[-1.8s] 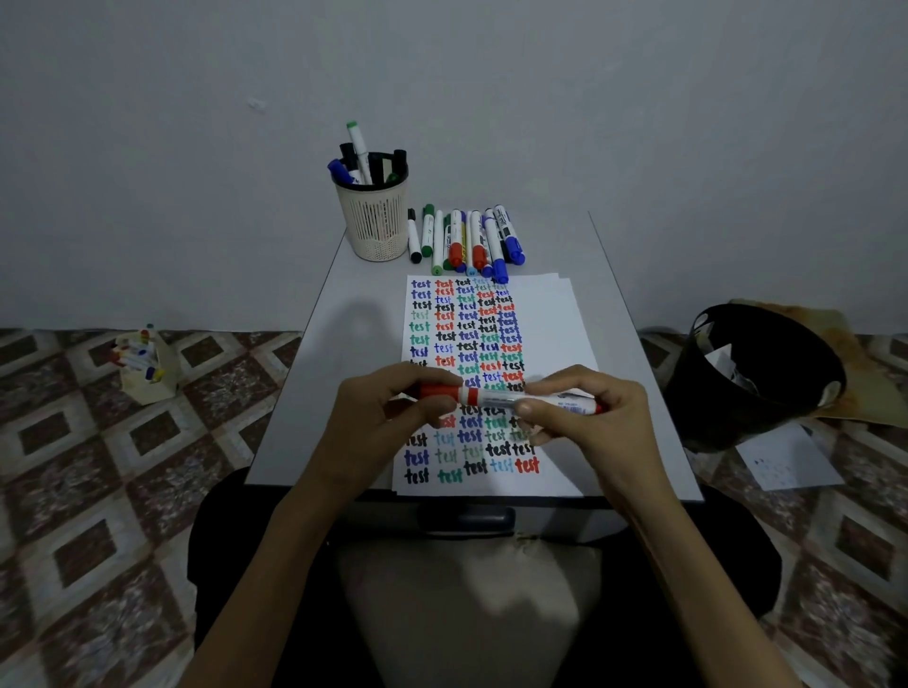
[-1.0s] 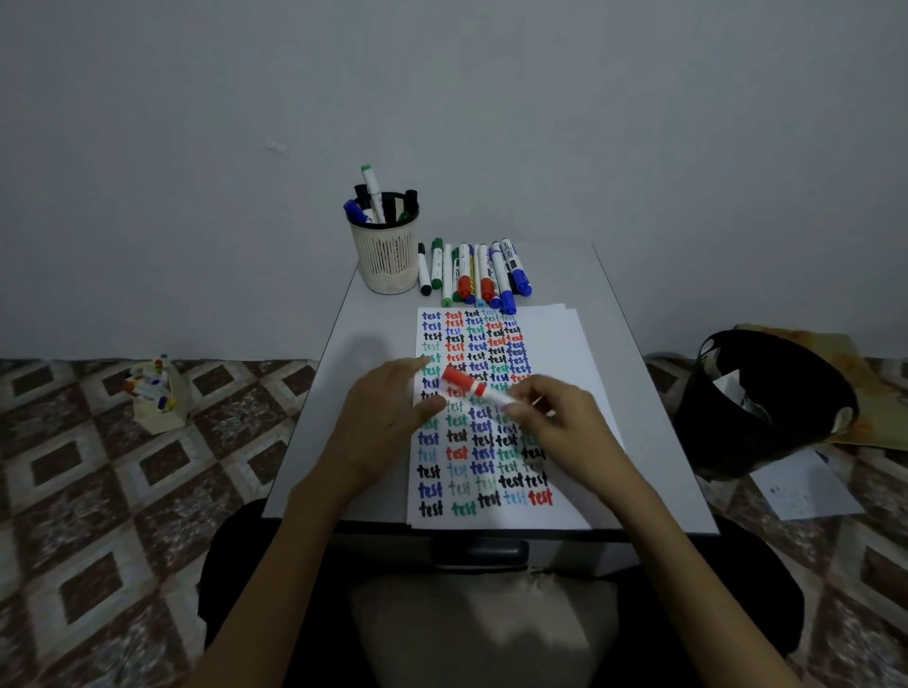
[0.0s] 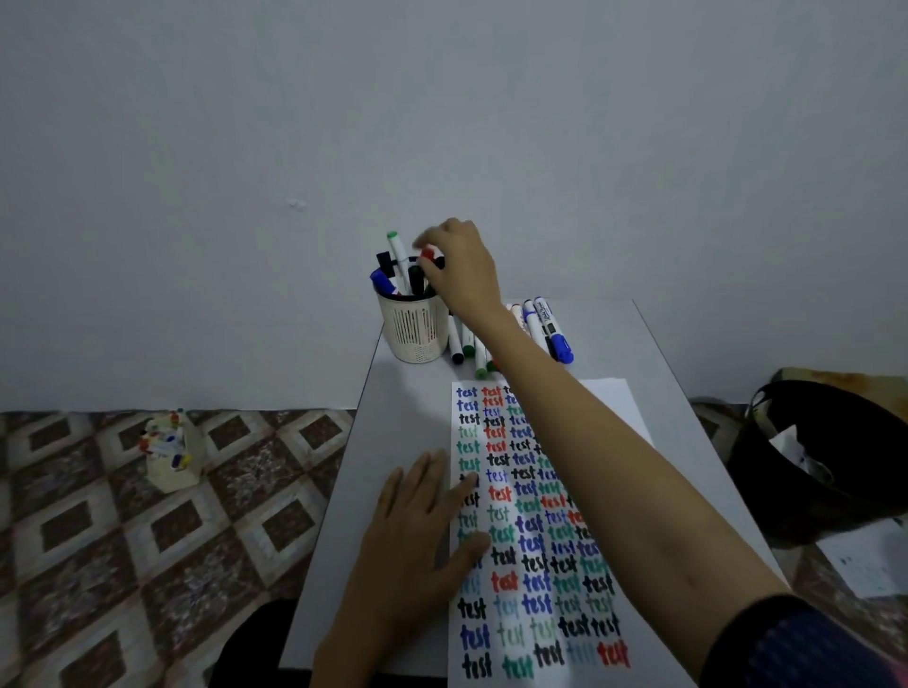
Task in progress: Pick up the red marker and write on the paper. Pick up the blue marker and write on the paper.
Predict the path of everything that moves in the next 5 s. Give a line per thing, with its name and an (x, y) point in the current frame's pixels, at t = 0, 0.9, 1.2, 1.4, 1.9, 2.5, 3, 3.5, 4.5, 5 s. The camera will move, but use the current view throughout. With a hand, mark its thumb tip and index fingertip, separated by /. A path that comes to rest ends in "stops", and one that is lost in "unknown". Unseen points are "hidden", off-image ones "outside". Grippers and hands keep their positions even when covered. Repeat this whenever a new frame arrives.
blue-capped white marker: (549, 328) (549, 328) (549, 328) (549, 328) (564, 324) (527, 433) (615, 492) (655, 439) (616, 346) (608, 351)
left hand: (487, 529)/(475, 460) (488, 534)/(474, 458) (484, 530)/(476, 466) (481, 528)/(476, 467) (480, 526)/(474, 467) (519, 498)/(519, 469) (601, 551)/(607, 489) (586, 528)/(581, 514) (509, 530)/(509, 485) (511, 530)/(509, 485)
right hand: (424, 256)/(420, 240) (589, 462)/(602, 401) (575, 419)/(592, 380) (565, 358)/(557, 322) (581, 337)/(576, 329) (536, 498)/(531, 461) (545, 503)/(575, 525) (619, 418)/(618, 444) (570, 349)/(592, 352) (569, 367)/(586, 363)

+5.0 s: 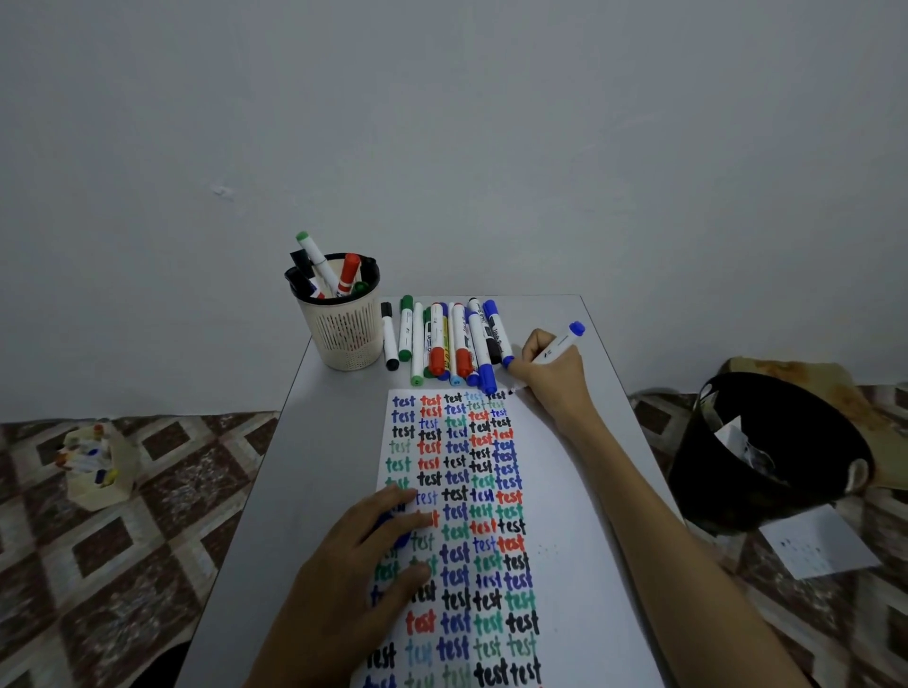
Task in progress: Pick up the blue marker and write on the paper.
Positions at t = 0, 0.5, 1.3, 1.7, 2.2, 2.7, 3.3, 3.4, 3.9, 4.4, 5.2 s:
blue-capped white marker: (550, 353) (549, 354) (559, 349) (566, 349) (559, 347) (553, 345) (504, 547) (476, 571) (462, 598) (428, 399) (351, 288)
left hand: (431, 566)/(435, 510) (431, 564)/(435, 511) (432, 566)/(436, 513) (431, 565)/(435, 513) (431, 566)/(434, 509) (402, 532)/(409, 503) (413, 574)/(423, 536) (409, 583)/(419, 546) (413, 586)/(428, 556) (374, 520)/(354, 449) (381, 532)/(376, 456)
right hand: (511, 372)/(526, 368) (511, 371)/(526, 368) (516, 367)/(536, 365) (523, 364)/(539, 361) (521, 364)/(536, 363) (536, 341)/(531, 333) (489, 538)/(499, 521) (478, 561)/(483, 541) (455, 584)/(445, 571) (415, 404)/(418, 380) (351, 265)/(355, 258)

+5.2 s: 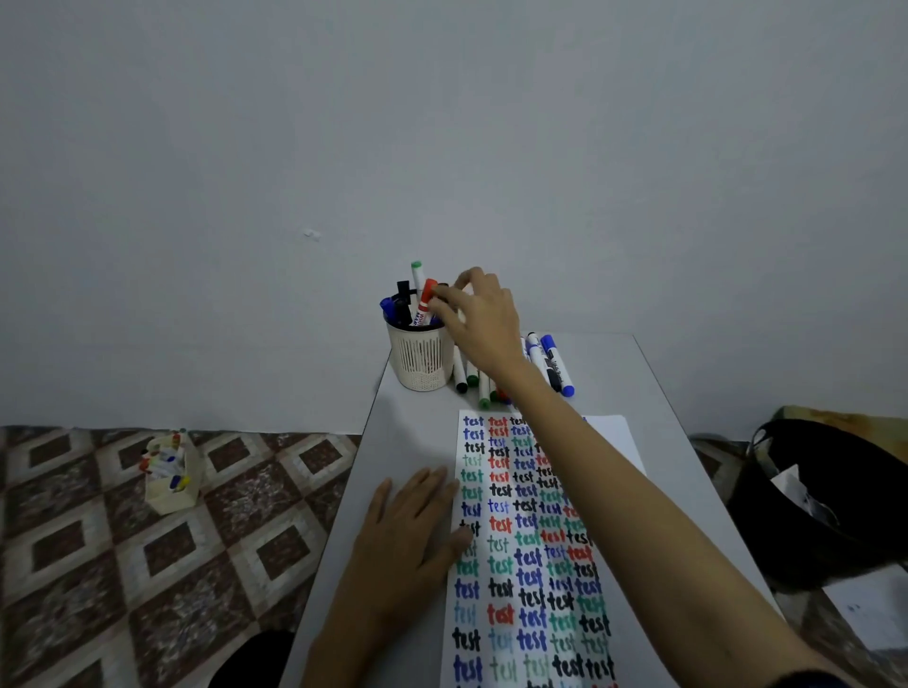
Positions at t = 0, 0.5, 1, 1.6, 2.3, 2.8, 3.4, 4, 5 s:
blue-capped white marker: (558, 365) (557, 358) (590, 401) (584, 490) (667, 394) (616, 388) (620, 387) (617, 387) (630, 384)
left hand: (468, 528)/(456, 465) (473, 538)/(452, 465) (477, 510)/(451, 454) (560, 543)/(576, 538) (477, 531)/(490, 512) stops
right hand: (439, 298)/(439, 293) (559, 381)/(568, 385) (608, 368)/(607, 376) (520, 504)/(539, 514) (611, 384)/(621, 382) (574, 407)/(591, 402) (575, 406)/(593, 401) (574, 408)/(592, 404) (589, 402)/(603, 399)

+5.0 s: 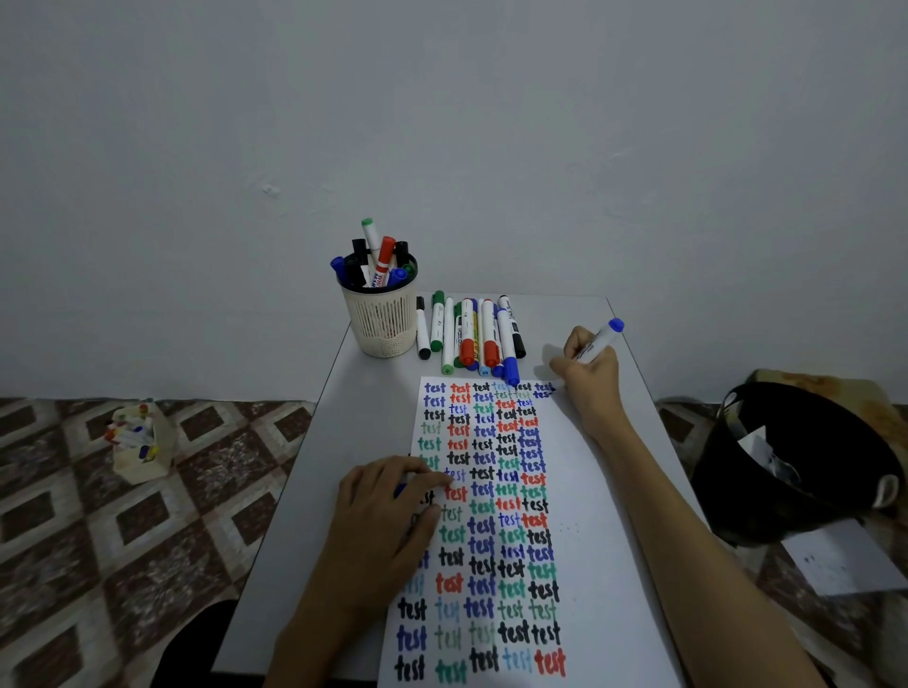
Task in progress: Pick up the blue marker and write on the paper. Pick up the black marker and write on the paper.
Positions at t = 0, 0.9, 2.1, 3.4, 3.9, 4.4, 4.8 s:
blue-capped white marker: (593, 348) (569, 355) (489, 532) (383, 271) stops
black-capped white marker: (514, 328) (514, 328) (514, 328) (514, 328) (515, 328) (551, 311) (500, 478)
left hand: (433, 498)/(449, 481) (396, 489)/(400, 465) (454, 528)/(463, 496) (417, 494)/(411, 435) (417, 500)/(411, 436) (423, 499)/(413, 437) (486, 500)/(477, 444)
right hand: (555, 367)/(568, 364) (554, 355)/(545, 343) (500, 524)/(493, 527) (401, 253)/(387, 249) (519, 326)/(505, 316) (544, 326)/(559, 307) (465, 483)/(483, 473)

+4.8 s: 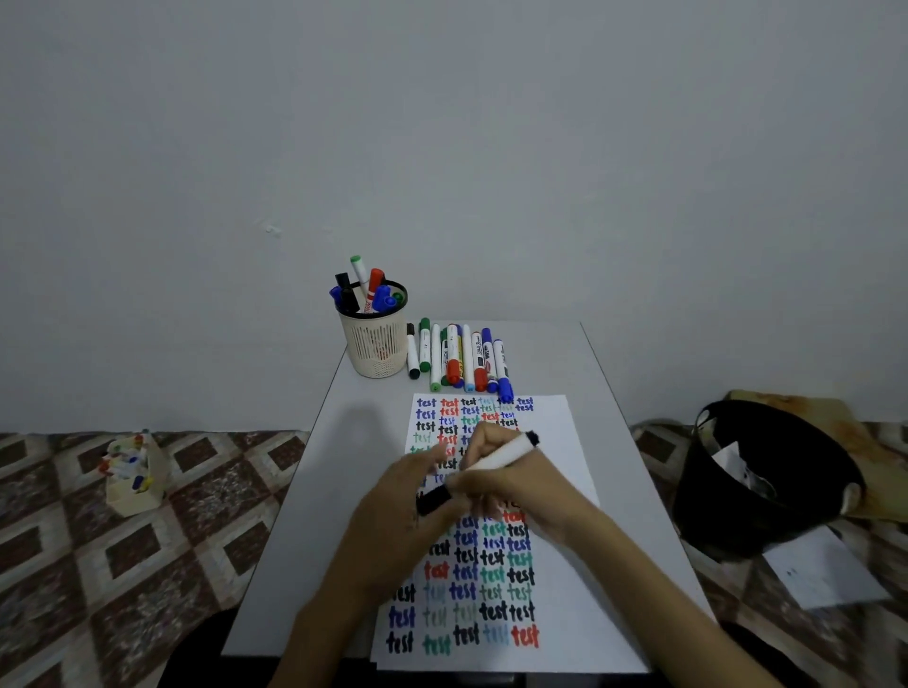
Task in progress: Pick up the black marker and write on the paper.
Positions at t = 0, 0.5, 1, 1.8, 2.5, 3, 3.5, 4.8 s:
black-capped white marker: (480, 471) (517, 461) (524, 471) (558, 371) (557, 372) (555, 371) (559, 372) (581, 373)
left hand: (468, 491)/(460, 445) (495, 504)/(501, 530) (507, 514)/(516, 511) (448, 515)/(463, 496) (447, 513)/(461, 496) (447, 514)/(461, 495) (447, 513)/(461, 496) (414, 510)/(428, 482)
right hand: (450, 479)/(466, 471) (464, 478)/(493, 486) (475, 488)/(498, 488) (521, 388)/(539, 381) (525, 395)/(537, 386) (526, 394)/(538, 388) (531, 392)/(541, 387) (535, 360)/(561, 368)

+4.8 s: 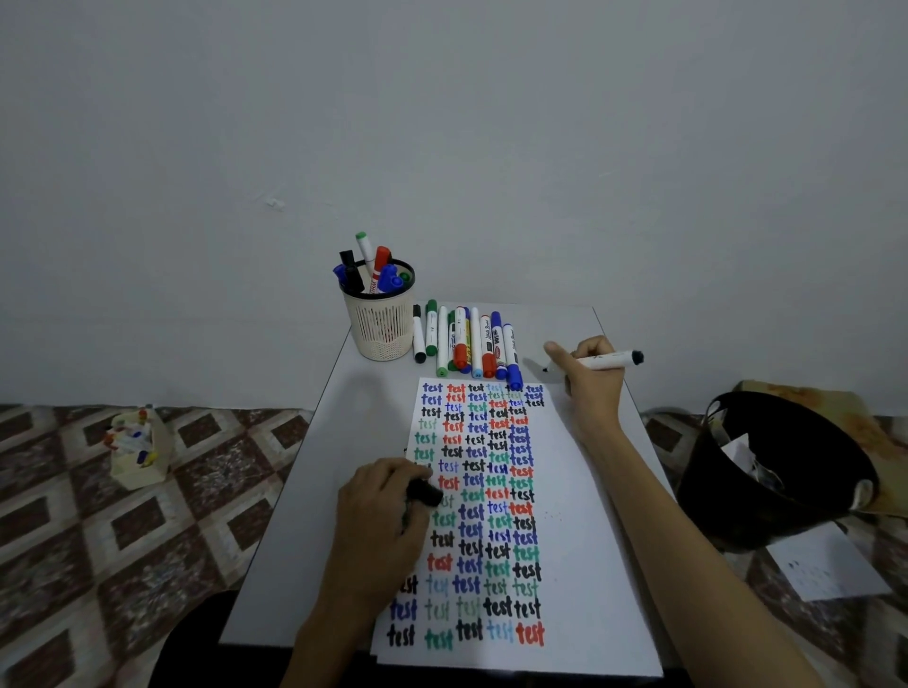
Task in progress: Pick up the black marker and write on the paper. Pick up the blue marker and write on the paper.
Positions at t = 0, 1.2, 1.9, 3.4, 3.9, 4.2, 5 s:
black-capped white marker: (596, 362) (476, 498) (463, 491) (363, 287) stops
blue-capped white marker: (512, 356) (512, 356) (512, 356) (511, 358) (533, 337) (479, 446) (469, 471)
left hand: (419, 500)/(433, 471) (424, 505)/(428, 477) (421, 497)/(426, 471) (421, 483)/(417, 441) (422, 481)/(416, 443) (445, 485)/(441, 452) (447, 502)/(459, 481)
right hand: (547, 347)/(574, 356) (479, 500)/(472, 485) (454, 490)/(456, 477) (510, 347)/(513, 338) (528, 332)/(528, 332) (461, 459)/(471, 441) (447, 470)/(457, 468)

